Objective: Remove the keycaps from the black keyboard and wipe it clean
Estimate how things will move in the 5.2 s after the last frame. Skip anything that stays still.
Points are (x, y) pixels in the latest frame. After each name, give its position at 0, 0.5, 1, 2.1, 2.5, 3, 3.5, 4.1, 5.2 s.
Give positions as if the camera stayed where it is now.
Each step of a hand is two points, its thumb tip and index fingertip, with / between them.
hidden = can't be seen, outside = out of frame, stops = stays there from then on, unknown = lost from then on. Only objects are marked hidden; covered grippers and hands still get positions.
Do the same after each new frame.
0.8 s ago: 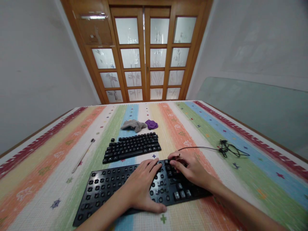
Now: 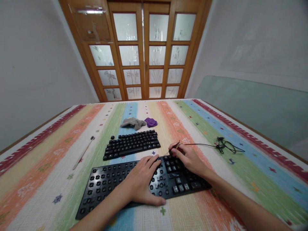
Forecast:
wire keycap puller: (173, 149) (176, 147) (176, 149) (181, 142) (181, 142) (181, 143) (181, 146) (175, 154) (181, 143)
black keycap: (166, 157) (164, 155) (165, 155) (165, 128) (164, 128) (164, 129) (164, 128) (167, 128) (167, 128)
left hand: (163, 208)/(163, 163) (164, 194)/(163, 160) (163, 160)/(164, 156) (162, 128)/(162, 130) (161, 130)/(161, 130) (161, 129)/(161, 129) (161, 130)/(161, 130) (165, 141)/(165, 142) (171, 153)/(170, 153)
right hand: (171, 149)/(170, 153) (175, 145)/(172, 149) (177, 148)/(173, 152) (181, 141)/(177, 144) (181, 142)/(177, 145) (180, 142)/(177, 146) (178, 146)/(178, 151) (172, 157)/(171, 159) (180, 144)/(178, 147)

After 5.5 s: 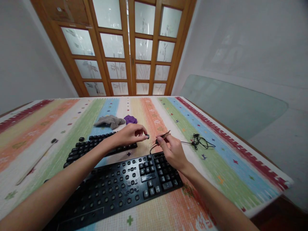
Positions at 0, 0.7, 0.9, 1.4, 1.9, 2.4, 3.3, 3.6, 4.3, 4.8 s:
wire keycap puller: (160, 139) (159, 140) (159, 139) (159, 140) (159, 141) (159, 141) (160, 143) (159, 145) (155, 147) (153, 147)
black keycap: (147, 137) (147, 126) stops
left hand: (147, 137)/(146, 137) (147, 128)/(146, 128) (146, 128)/(145, 127) (145, 128)/(144, 127) (144, 128)/(144, 128) (144, 128)/(144, 128) (144, 132)/(145, 130) (145, 151)/(145, 151) (141, 157)/(145, 158) (142, 157)/(144, 159)
right hand: (159, 138)/(156, 141) (158, 139)/(155, 141) (158, 140)/(155, 142) (157, 140)/(155, 143) (157, 141)/(155, 144) (157, 141)/(154, 145) (157, 143)/(157, 149) (156, 144)/(158, 151) (152, 148)/(153, 151) (151, 147)/(152, 152)

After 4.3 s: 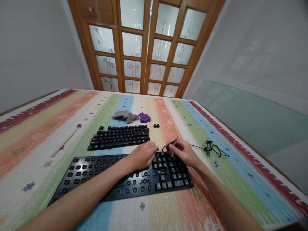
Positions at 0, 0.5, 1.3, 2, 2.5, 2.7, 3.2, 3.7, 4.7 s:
wire keycap puller: (170, 145) (168, 145) (172, 143) (177, 140) (175, 140) (175, 141) (174, 141) stops
black keycap: (163, 155) (163, 155) (161, 151) (161, 129) (162, 125) stops
left hand: (155, 152)/(157, 155) (155, 152)/(156, 155) (160, 155)/(160, 151) (160, 132)/(158, 131) (162, 126)/(161, 126) (162, 126)/(160, 126) (161, 126)/(159, 126) stops
right hand: (168, 146)/(167, 149) (167, 144)/(166, 149) (172, 140)/(168, 144) (175, 137)/(172, 143) (173, 141)/(170, 145) (172, 141)/(169, 146) (171, 142)/(169, 147) stops

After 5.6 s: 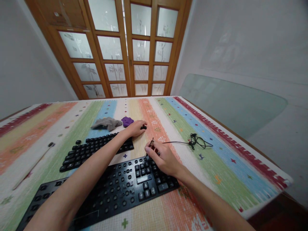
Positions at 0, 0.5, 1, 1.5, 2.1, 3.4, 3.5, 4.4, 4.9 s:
wire keycap puller: (151, 146) (150, 147) (147, 153) (142, 160) (140, 154) (147, 149) (147, 150) (150, 148) (150, 148)
black keycap: (137, 167) (137, 167) (137, 167) hidden hidden (136, 162) (136, 163) (139, 132) (140, 132)
left hand: (144, 130)/(147, 126) (136, 131)/(142, 124) (131, 162)/(140, 153) (131, 164)/(141, 160) (129, 165)/(140, 159) (135, 168)/(136, 164) (135, 168)/(135, 165) (139, 133)/(139, 135) (139, 133)/(138, 136)
right hand: (146, 148)/(147, 153) (146, 149)/(146, 154) (142, 156)/(143, 160) (136, 168)/(136, 167) (136, 158)/(136, 161) (142, 152)/(142, 157) (142, 153)/(142, 157) (146, 150)/(145, 155) (146, 152)/(145, 156)

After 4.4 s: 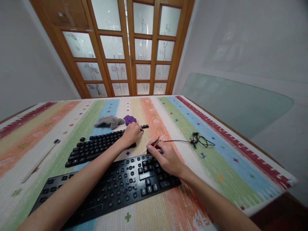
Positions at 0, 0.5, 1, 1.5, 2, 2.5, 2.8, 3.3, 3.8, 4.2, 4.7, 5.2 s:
wire keycap puller: (153, 145) (153, 146) (154, 146) (150, 152) (153, 148) (147, 159) (148, 149) (146, 147) (152, 143) (152, 144) (154, 142) (156, 141)
black keycap: (144, 163) (144, 163) (144, 163) (144, 163) (144, 163) hidden hidden hidden (144, 157) (144, 158) (146, 135) (145, 129)
left hand: (142, 132)/(141, 134) (141, 131)/(140, 134) (140, 132)/(139, 134) (139, 155)/(141, 158) (139, 157)/(141, 159) (139, 156)/(142, 159) (140, 157)/(141, 159) (139, 157)/(141, 159) (139, 160)/(143, 155) (144, 162)/(144, 160) (145, 137)/(144, 136) (146, 130)/(145, 131)
right hand: (149, 147)/(148, 152) (149, 149)/(147, 153) (149, 149)/(150, 155) (145, 156)/(146, 161) (148, 151)/(153, 161) (142, 165)/(143, 165) (145, 153)/(145, 156) (143, 150)/(144, 155) (149, 143)/(150, 149) (148, 146)/(148, 151) (150, 143)/(150, 148) (152, 142)/(152, 148)

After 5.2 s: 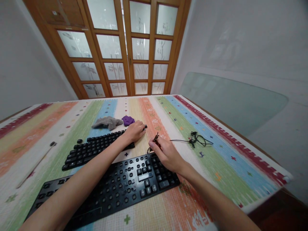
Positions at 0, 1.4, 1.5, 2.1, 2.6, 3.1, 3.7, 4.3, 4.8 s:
wire keycap puller: (154, 141) (156, 145) (155, 146) (150, 154) (148, 155) (155, 143) (154, 146) (155, 142) (154, 145)
black keycap: (148, 162) (148, 162) (148, 162) hidden hidden (149, 154) (146, 156) (146, 135) (147, 129)
left hand: (144, 131)/(143, 132) (141, 157)/(140, 159) (141, 157)/(140, 161) (141, 158)/(140, 161) (141, 157)/(140, 161) (140, 157)/(141, 159) (145, 159)/(145, 157) (144, 137)/(144, 136) (147, 130)/(146, 131)
right hand: (150, 143)/(150, 148) (150, 149)/(153, 154) (150, 149)/(154, 155) (146, 161)/(148, 162) (144, 163)/(147, 164) (151, 142)/(153, 147) (151, 147)/(150, 150) (151, 144)/(152, 150) (151, 147)/(150, 151)

